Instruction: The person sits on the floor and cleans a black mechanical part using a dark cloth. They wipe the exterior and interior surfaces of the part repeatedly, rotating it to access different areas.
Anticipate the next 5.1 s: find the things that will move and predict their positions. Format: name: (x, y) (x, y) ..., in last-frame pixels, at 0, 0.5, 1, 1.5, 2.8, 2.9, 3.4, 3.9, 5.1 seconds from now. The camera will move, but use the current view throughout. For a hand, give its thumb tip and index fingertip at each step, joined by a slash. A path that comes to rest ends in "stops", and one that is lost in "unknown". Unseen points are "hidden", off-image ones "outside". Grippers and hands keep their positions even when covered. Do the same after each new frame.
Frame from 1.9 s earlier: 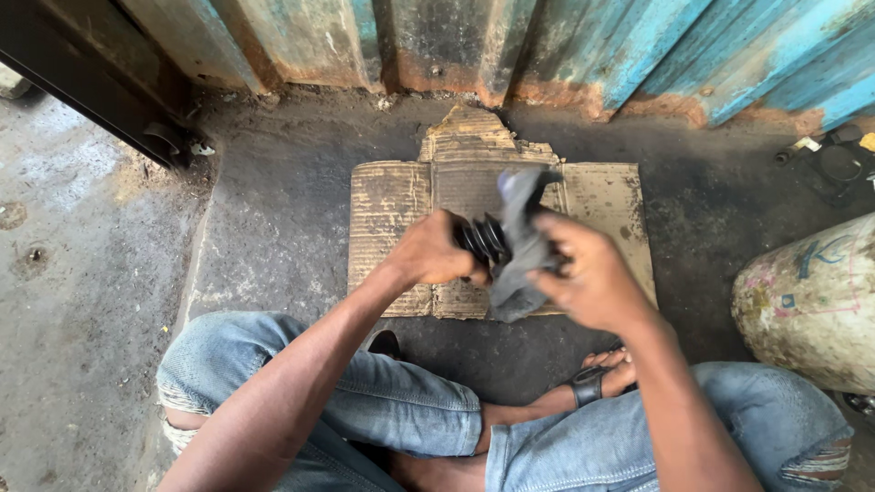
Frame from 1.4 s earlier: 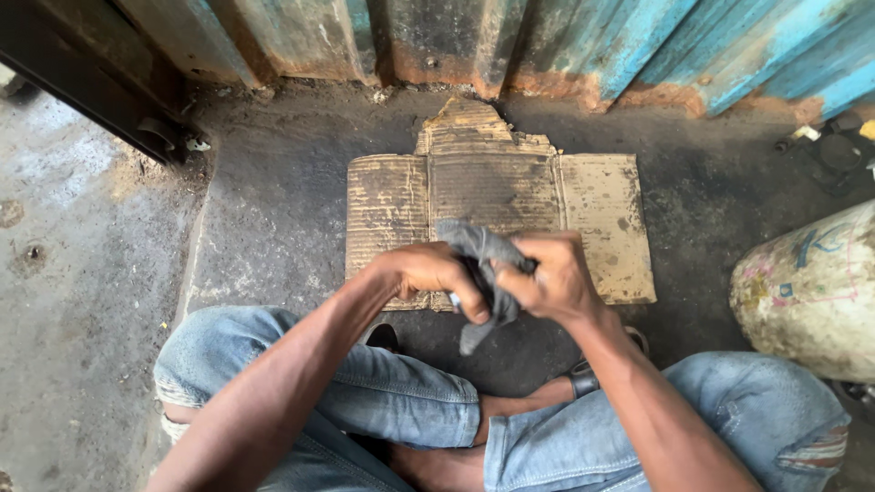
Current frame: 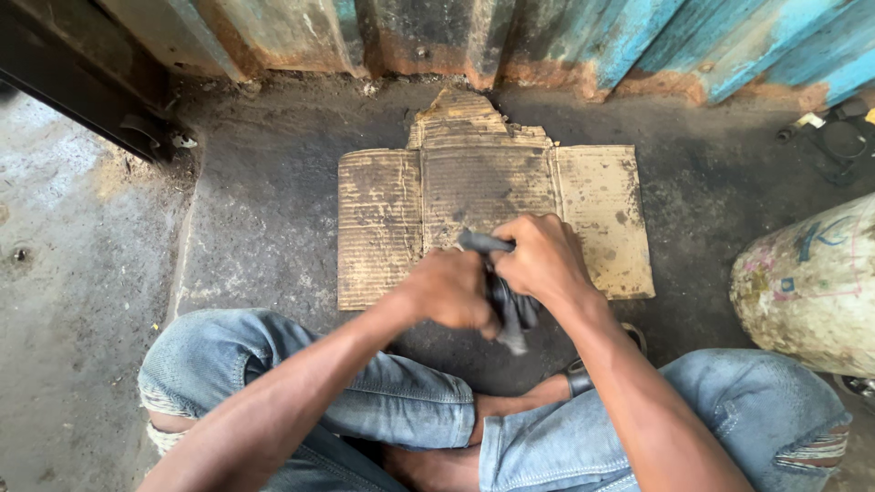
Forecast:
black ribbed rubber boot: (495, 290) (461, 220) (460, 197) (465, 208) (483, 236) (510, 260) (473, 263) hidden (443, 203)
dark grey cloth: (509, 290) (622, 155) (502, 197) (503, 236) (515, 241) (505, 204) (484, 249) (501, 298) (495, 263)
left hand: (495, 333)/(480, 305) (481, 260)/(457, 250) (468, 230)/(479, 201) (501, 259)/(493, 230) (486, 245)/(500, 217) (498, 279)/(510, 231) (487, 305)/(501, 274) (473, 270)/(491, 229) (467, 190)/(458, 187)
right hand: (502, 256)/(496, 244) (657, 157)/(657, 143) (520, 198)/(501, 203) (511, 219)/(510, 210) (516, 227)/(512, 214) (525, 215)/(522, 205) (476, 260)/(484, 258) (505, 236)/(489, 243) (533, 220)/(527, 212)

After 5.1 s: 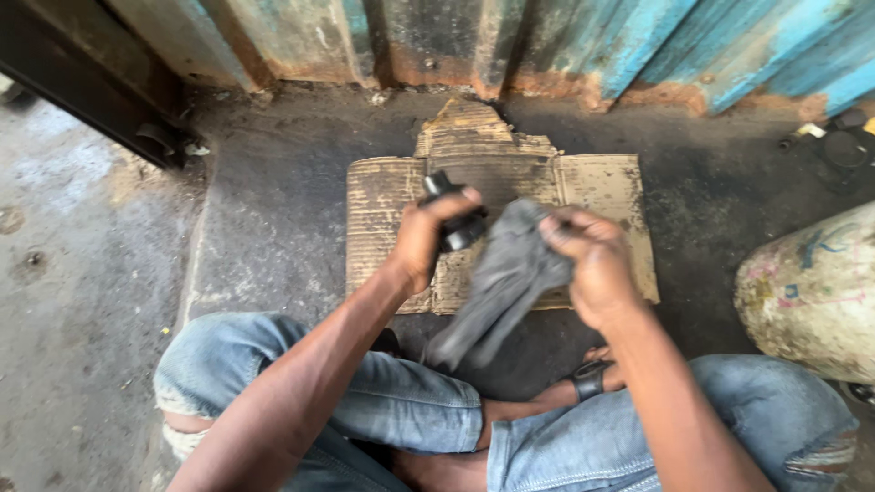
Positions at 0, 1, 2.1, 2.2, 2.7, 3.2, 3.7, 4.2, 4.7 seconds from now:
black ribbed rubber boot: (455, 213) (466, 237) (470, 240) (469, 239) (461, 214) (469, 240) (466, 248) (463, 241) (473, 242)
dark grey cloth: (506, 273) (494, 265) (498, 248) (496, 253) (506, 257) (503, 248) stops
left hand: (479, 201)/(470, 198) (474, 200)/(491, 211) (478, 205)/(489, 210) (473, 204)/(480, 204) (437, 181)/(478, 185) (468, 195)/(483, 205) (467, 208)/(483, 209) (465, 189)/(476, 204) (472, 204)/(490, 214)
right hand: (544, 231)/(538, 224) (504, 247)/(505, 240) (500, 230)/(513, 232) (497, 235)/(509, 240) (527, 240)/(516, 226) (499, 234)/(503, 221) (517, 240)/(513, 228) (490, 225)/(496, 219) (502, 228)/(516, 240)

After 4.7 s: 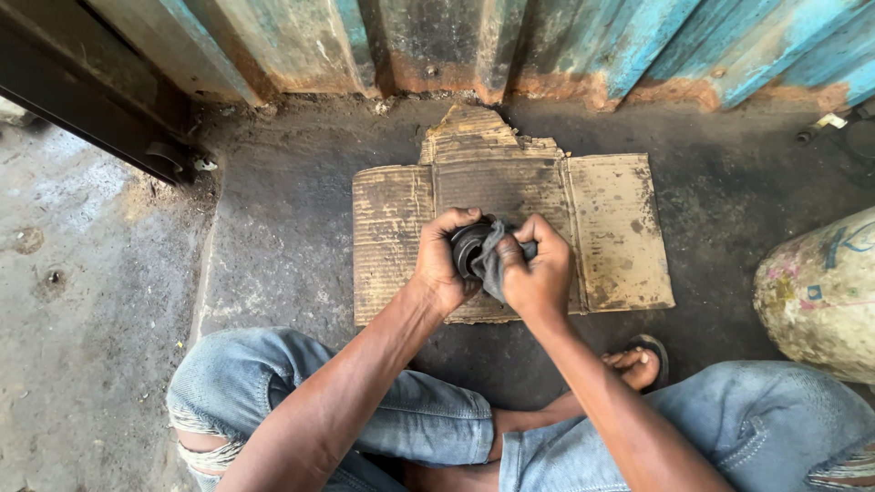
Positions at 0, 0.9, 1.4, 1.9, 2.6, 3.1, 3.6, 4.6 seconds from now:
black ribbed rubber boot: (472, 249) (462, 233) (442, 224) (460, 221) (442, 211) stops
dark grey cloth: (498, 258) (465, 283) (537, 254) (513, 234) (571, 227) (550, 222) (557, 221) (585, 208)
flat metal blade: hidden hidden hidden (534, 281) (534, 281) (534, 281) (534, 281) (523, 232)
left hand: (470, 210)/(488, 220) (431, 197)/(457, 213) (421, 180)/(451, 183) (487, 240)/(455, 167) (404, 164)/(440, 183) (402, 167)/(435, 184) (406, 168)/(437, 185) (406, 175)/(433, 186)
right hand: (501, 233)/(515, 245) (457, 263)/(487, 267) (556, 223)/(572, 225) (533, 233)/(543, 210) (603, 217)/(586, 200) (571, 220)/(572, 201) (570, 204)/(575, 196) (539, 243)/(538, 230)

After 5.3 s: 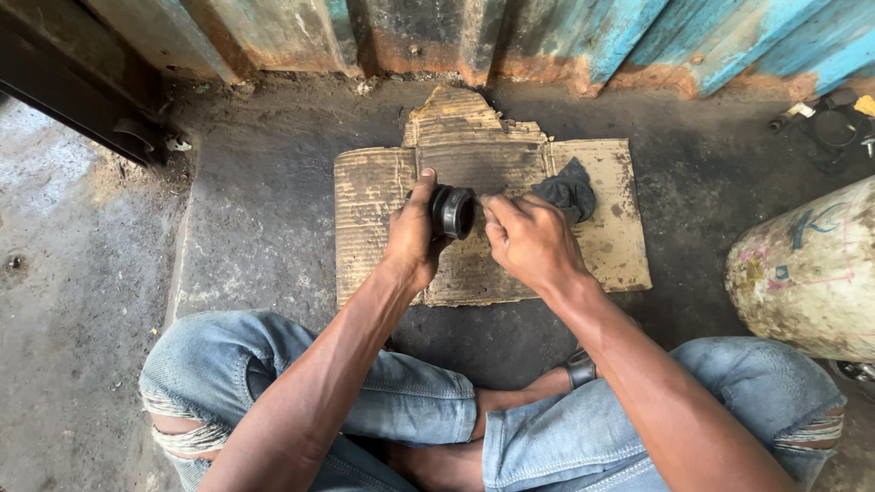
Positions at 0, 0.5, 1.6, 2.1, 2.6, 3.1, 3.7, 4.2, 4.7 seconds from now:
flat metal blade: (480, 201) (488, 222) (481, 226) (481, 203) (486, 216) (483, 221) (480, 222) (471, 230) (465, 242)
left hand: (426, 172)/(443, 196) (434, 170)/(412, 200) (418, 164)/(450, 172) (419, 169)/(447, 180) (421, 175)/(443, 173) (412, 191)/(437, 173) (409, 176)/(433, 175) (422, 176)/(430, 177) (421, 181)/(433, 174)
right hand: (490, 217)/(485, 201) (488, 225)/(484, 221) (482, 228)/(478, 222) (501, 217)/(490, 196) (488, 223)/(481, 212) (487, 228)/(482, 220) (485, 228)/(481, 217) (476, 235)/(470, 228) (468, 237)/(468, 243)

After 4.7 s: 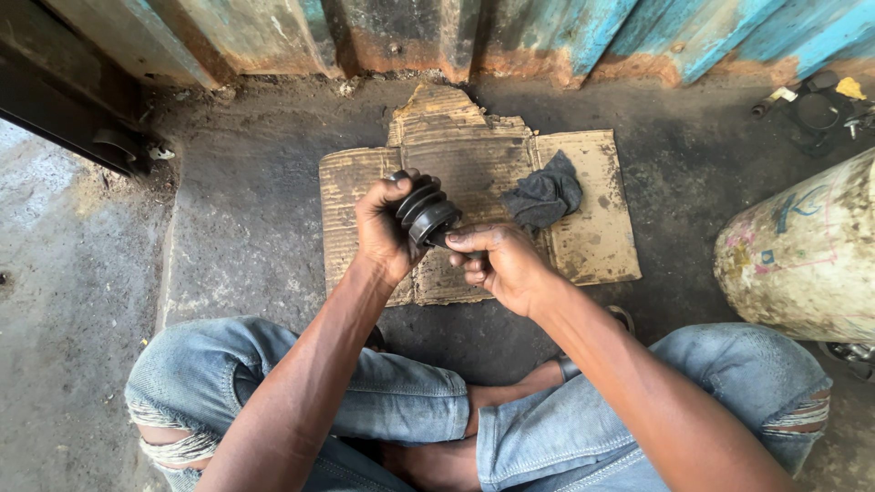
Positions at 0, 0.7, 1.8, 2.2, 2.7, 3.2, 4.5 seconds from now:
black ribbed rubber boot: (425, 210) (436, 214) (412, 208) (419, 206) (415, 209) (406, 206) (401, 209)
flat metal blade: (448, 242) (476, 232) (441, 237) (458, 228) (439, 242) (457, 221) (541, 217)
left hand: (402, 183)/(415, 175) (417, 182)/(416, 177) (376, 182)/(405, 167) (395, 175)/(414, 170) (383, 179)/(410, 172) (369, 176)/(401, 173) (371, 177)/(389, 185)
right hand: (452, 237)/(453, 243) (465, 235)/(464, 230) (452, 241)/(451, 242) (459, 230)/(458, 224) (449, 246)/(444, 245) (470, 227)/(463, 220) (539, 258)/(534, 234)

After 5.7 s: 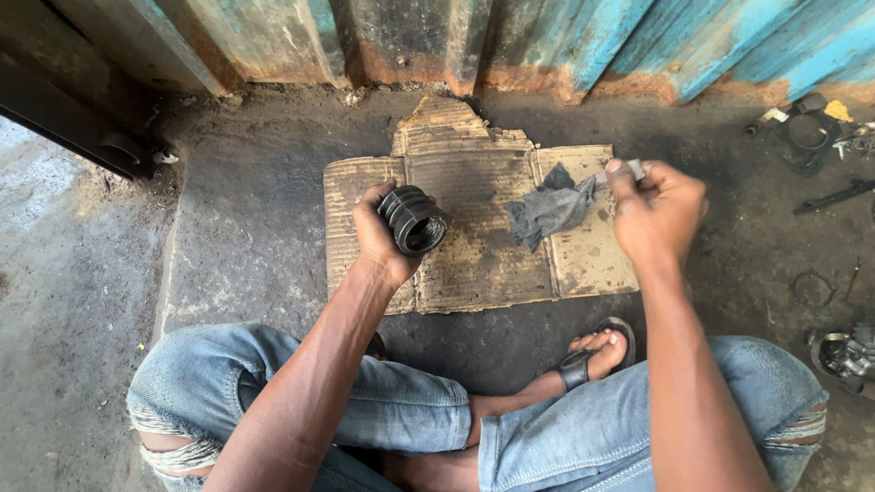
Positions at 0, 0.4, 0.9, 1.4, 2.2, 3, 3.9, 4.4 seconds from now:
black ribbed rubber boot: (413, 220) (414, 222) (510, 265) (479, 243) (431, 236) (419, 224) (432, 234) (431, 239)
dark grey cloth: (551, 209) (565, 197) (550, 216) (542, 211) (511, 219) (537, 195) (522, 213) (525, 215)
flat metal blade: (618, 174) (651, 127) (540, 193) (611, 150) (553, 228) (469, 219) (437, 254) (438, 254)
left hand: (389, 180)/(404, 193) (395, 183)/(415, 192) (522, 224)/(535, 221) (467, 206)/(496, 211) (414, 204)/(426, 203) (400, 198)/(432, 201) (421, 202)/(444, 210) (420, 204)/(442, 213)
right hand: (616, 161)/(617, 169) (642, 113)/(649, 118) (554, 171)/(557, 177) (645, 139)/(640, 158) (566, 216)/(568, 213) (488, 218)/(484, 217) (448, 255)/(438, 248) (471, 255)/(440, 256)

